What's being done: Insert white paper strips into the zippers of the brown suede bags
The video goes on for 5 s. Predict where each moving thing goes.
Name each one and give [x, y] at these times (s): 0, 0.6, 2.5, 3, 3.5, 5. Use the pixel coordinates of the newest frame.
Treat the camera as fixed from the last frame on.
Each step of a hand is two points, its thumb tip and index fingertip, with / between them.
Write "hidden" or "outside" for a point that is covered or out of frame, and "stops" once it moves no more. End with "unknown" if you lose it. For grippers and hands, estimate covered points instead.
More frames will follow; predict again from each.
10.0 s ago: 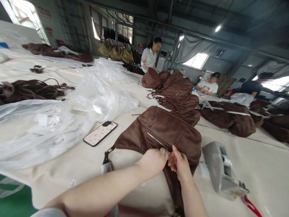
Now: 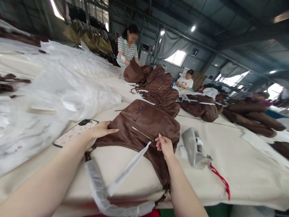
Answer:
brown suede bag: [147, 128] [152, 130] [158, 117] [180, 108] [202, 99] [202, 99]
brown suede bag: [169, 109] [169, 109] [169, 109] [169, 109] [159, 108] [145, 122]
long white paper strip: [130, 168] [130, 168] [157, 132] hidden hidden hidden
right hand: [160, 133]/[157, 140] [173, 148]/[178, 142] [198, 76]/[195, 82] unknown

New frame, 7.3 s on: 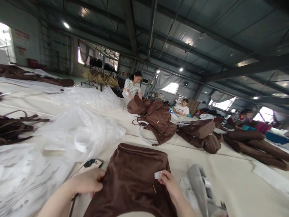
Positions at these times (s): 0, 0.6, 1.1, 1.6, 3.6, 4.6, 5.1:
brown suede bag: hidden [138, 166] [136, 167] [135, 167] [136, 172] [135, 169] [144, 162]
small white paper piece: [158, 175] [155, 173] [154, 176] [153, 178] [141, 175] [140, 173] [147, 170]
right hand: [160, 173]/[160, 178] [155, 170]/[153, 174] unknown

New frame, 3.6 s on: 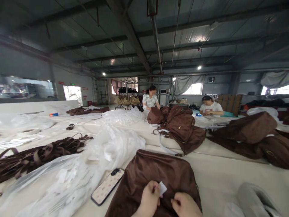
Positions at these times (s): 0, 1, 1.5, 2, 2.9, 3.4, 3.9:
brown suede bag: [156, 184] [155, 180] [165, 173] [157, 181] [154, 187] [155, 184] [151, 182]
small white paper piece: [162, 189] [161, 186] [170, 183] [165, 194] [163, 203] [160, 203] [159, 201]
left hand: [161, 186]/[159, 191] [158, 190]/[161, 189] [168, 186]/[168, 183] [167, 194]/[165, 196] [161, 209]/[164, 211] [158, 203]/[160, 207] [160, 207]/[161, 207]

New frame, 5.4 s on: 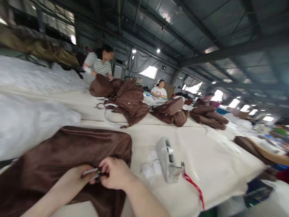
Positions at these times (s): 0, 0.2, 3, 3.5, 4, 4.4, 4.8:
brown suede bag: [84, 160] [80, 165] hidden hidden [79, 167] [76, 170] [77, 170]

